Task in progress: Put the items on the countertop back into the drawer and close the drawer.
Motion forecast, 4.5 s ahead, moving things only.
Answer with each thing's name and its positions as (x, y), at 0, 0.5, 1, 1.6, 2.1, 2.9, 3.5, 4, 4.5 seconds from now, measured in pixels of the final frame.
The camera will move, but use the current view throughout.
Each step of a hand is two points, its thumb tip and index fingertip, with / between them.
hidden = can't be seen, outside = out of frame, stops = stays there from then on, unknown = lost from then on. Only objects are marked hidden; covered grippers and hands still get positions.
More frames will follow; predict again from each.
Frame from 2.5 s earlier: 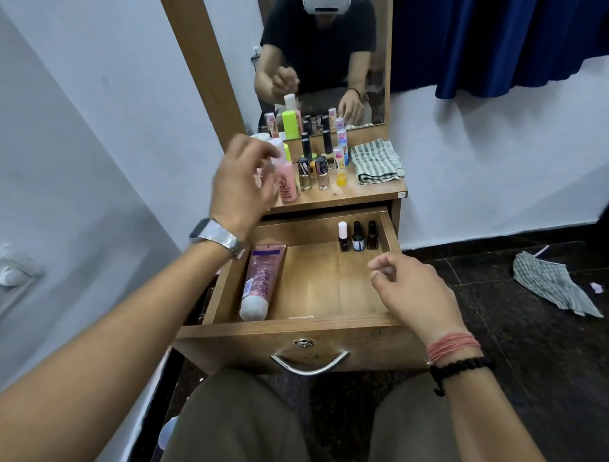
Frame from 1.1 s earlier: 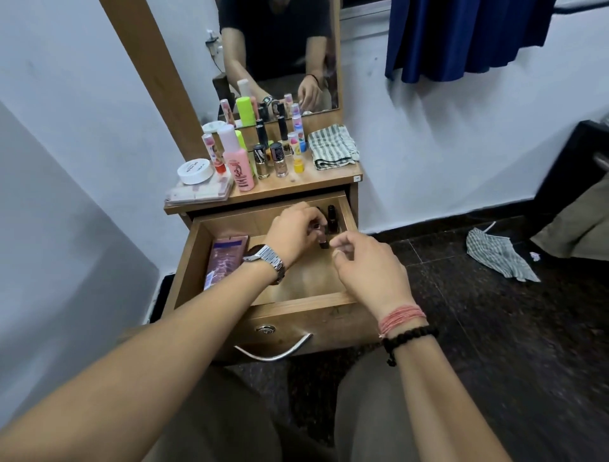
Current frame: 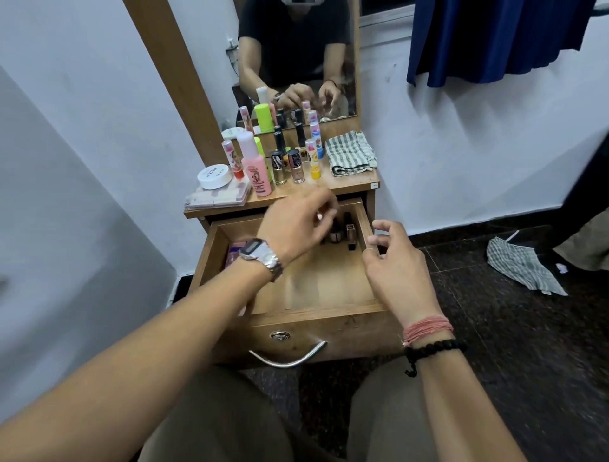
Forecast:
pink lip balm with red base: (233, 160) (233, 160) (232, 163) (278, 195) (349, 247) (355, 246) stops
round white jar: (214, 177) (214, 177) (214, 177) (214, 177) (214, 177) (214, 177) (218, 175) (201, 149) (341, 280)
left hand: (333, 209)/(333, 206) (212, 156)/(202, 134) (230, 148)/(233, 139) (278, 189)/(279, 170) (345, 245)/(352, 232) (347, 230)/(347, 219) (236, 180)/(214, 165) (218, 160)/(191, 138) (341, 297)/(342, 257)
right hand: (369, 247)/(372, 222) (368, 250)/(371, 222) (368, 250)/(370, 223) (367, 251)/(369, 226) (367, 249)/(372, 224) (364, 244)/(372, 224) (363, 246)/(371, 224) (388, 209)/(384, 217) (392, 210)/(388, 219)

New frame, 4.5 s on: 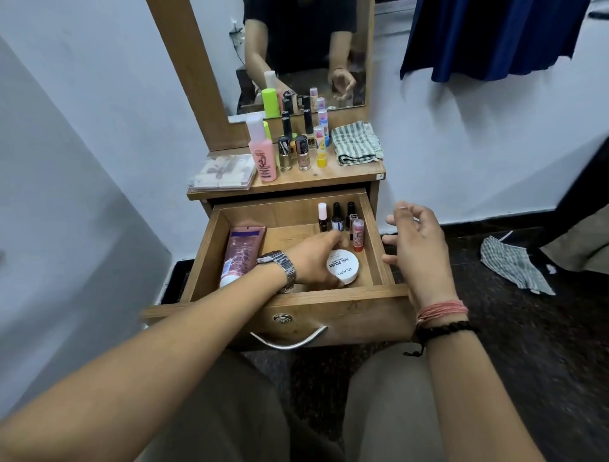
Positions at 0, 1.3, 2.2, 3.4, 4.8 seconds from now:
clear flat box of press-on nails: (224, 172) (223, 173) (201, 183) (291, 267) (283, 246)
left hand: (341, 284)/(344, 245) (205, 175)/(193, 178) (165, 187)/(166, 182) (300, 257)/(301, 236) (300, 180)/(306, 180)
right hand: (399, 199)/(394, 208) (366, 216)/(374, 214) (367, 220)/(378, 214) (359, 230)/(366, 217) (353, 237)/(358, 229)

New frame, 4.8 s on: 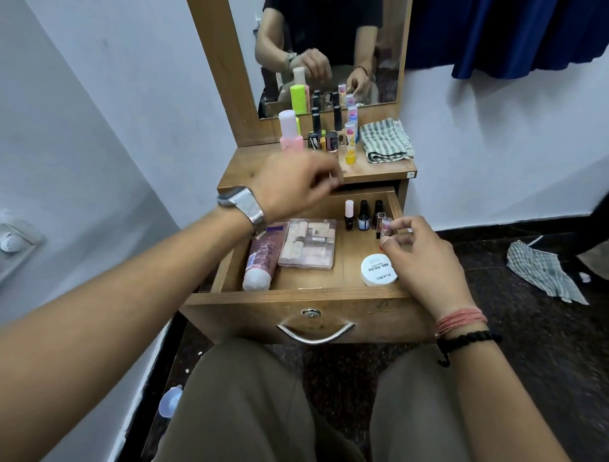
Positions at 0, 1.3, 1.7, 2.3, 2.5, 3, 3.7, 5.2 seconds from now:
pink bottle with pale cap: (291, 140) (300, 225) (315, 274) (324, 280) (324, 279) (322, 278) (317, 277) (317, 277)
lime green bottle: (298, 128) (298, 128) (298, 128) (298, 128) (298, 128) (298, 128) (296, 142) (282, 267)
left hand: (334, 177)/(339, 176) (292, 243)/(282, 238) (291, 282)/(287, 272) (309, 276)/(325, 267) (309, 273)/(323, 262) (308, 270)/(314, 259) (296, 134)/(295, 107) (284, 265)/(281, 244)
right hand: (385, 235)/(389, 227) (395, 240)/(392, 228) (398, 245)/(390, 228) (398, 247)/(390, 231) (398, 247)/(388, 232) (395, 250)/(385, 236) stops

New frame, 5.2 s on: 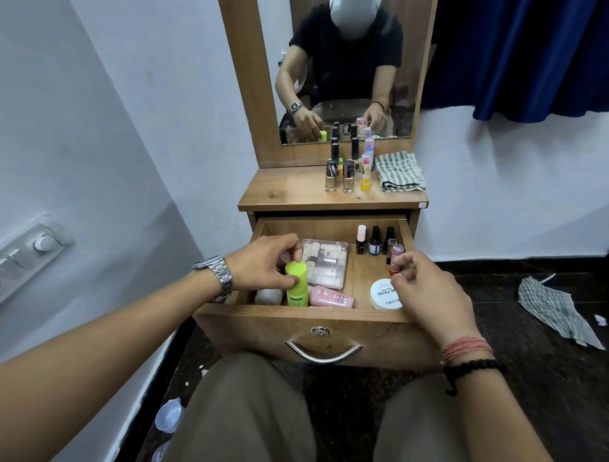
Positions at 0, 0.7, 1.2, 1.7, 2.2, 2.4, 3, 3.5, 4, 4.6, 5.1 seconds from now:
amber nail polish with black cap: hidden hidden hidden hidden (336, 163) (331, 164) (360, 207) (373, 252) (380, 251) stops
left hand: (297, 282)/(296, 262) (292, 295)/(303, 277) (315, 176)/(320, 166) (330, 142)/(341, 129) (336, 148)/(338, 146) (328, 145)/(329, 142) (356, 180)/(350, 177) (371, 234)/(372, 235) (379, 237)/(378, 238) (328, 132)/(336, 120) (330, 143)/(334, 136)
right hand: (402, 275)/(395, 262) (399, 274)/(395, 262) (401, 274)/(395, 260) (400, 274)/(395, 256) (402, 273)/(397, 256) (399, 273)/(395, 255) (418, 254)/(419, 244) (418, 252)/(419, 244) (418, 254)/(420, 245) (409, 255)/(410, 249) (408, 255)/(408, 249)

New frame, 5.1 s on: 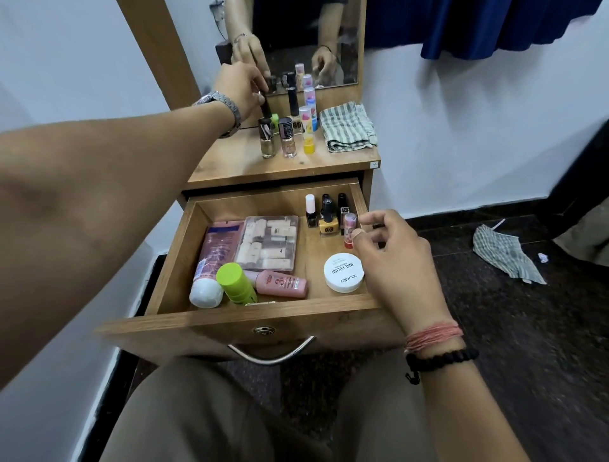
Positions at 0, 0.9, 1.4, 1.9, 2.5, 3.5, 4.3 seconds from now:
green nail polish with black cap: (270, 117) (311, 235) (329, 236) stops
beige nail polish with black cap: (296, 115) (296, 115) (296, 115) (296, 115) (296, 115) (296, 159) (337, 243)
left hand: (261, 95)/(265, 87) (305, 209)/(313, 200) (323, 212)/(331, 205) (331, 213)/(337, 200) (279, 77)/(287, 70) (298, 120)/(292, 105) (334, 228)/(336, 218)
right hand: (357, 228)/(357, 221) (374, 227)/(367, 219) (370, 224)/(368, 217) (368, 225)/(366, 219) (365, 227)/(363, 220) (380, 212)/(380, 210) (379, 211)/(379, 210)

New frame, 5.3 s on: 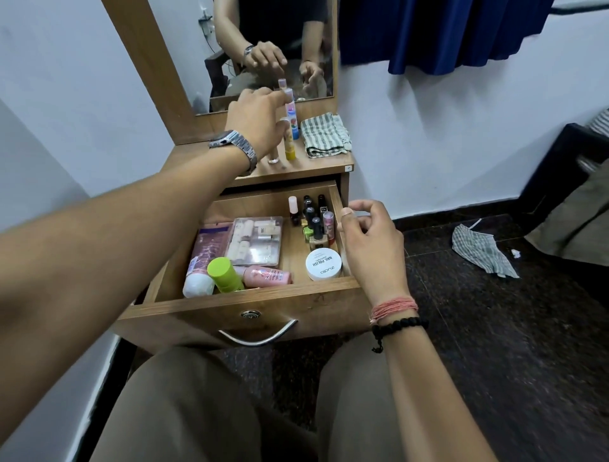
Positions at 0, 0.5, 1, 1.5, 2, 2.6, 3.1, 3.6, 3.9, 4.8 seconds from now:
lip balm with yellow base: (288, 140) (291, 140) (297, 135) (285, 223) (290, 222) (291, 222) (291, 222) (291, 222) (291, 222) hidden
lip balm with blue base: (292, 118) (292, 118) (292, 118) (292, 118) (292, 118) (292, 118) (293, 121) (293, 106) (292, 168) (295, 231)
left hand: (285, 117)/(288, 95) (289, 117)/(292, 112) (293, 115)/(292, 107) (284, 212)/(289, 209) (287, 211)/(294, 208) (284, 142)/(289, 139) (290, 109)/(293, 100) (288, 85)/(289, 78) (294, 148)/(296, 142) (295, 219)/(300, 212)
right hand: (345, 209)/(346, 207) (343, 210)/(345, 206) (340, 209)/(344, 206) (340, 212)/(343, 208) (339, 211)/(342, 207) (337, 212)/(340, 209) (338, 212)/(341, 209) (334, 210)/(340, 208) (332, 213)/(337, 212) (331, 215)/(337, 214)

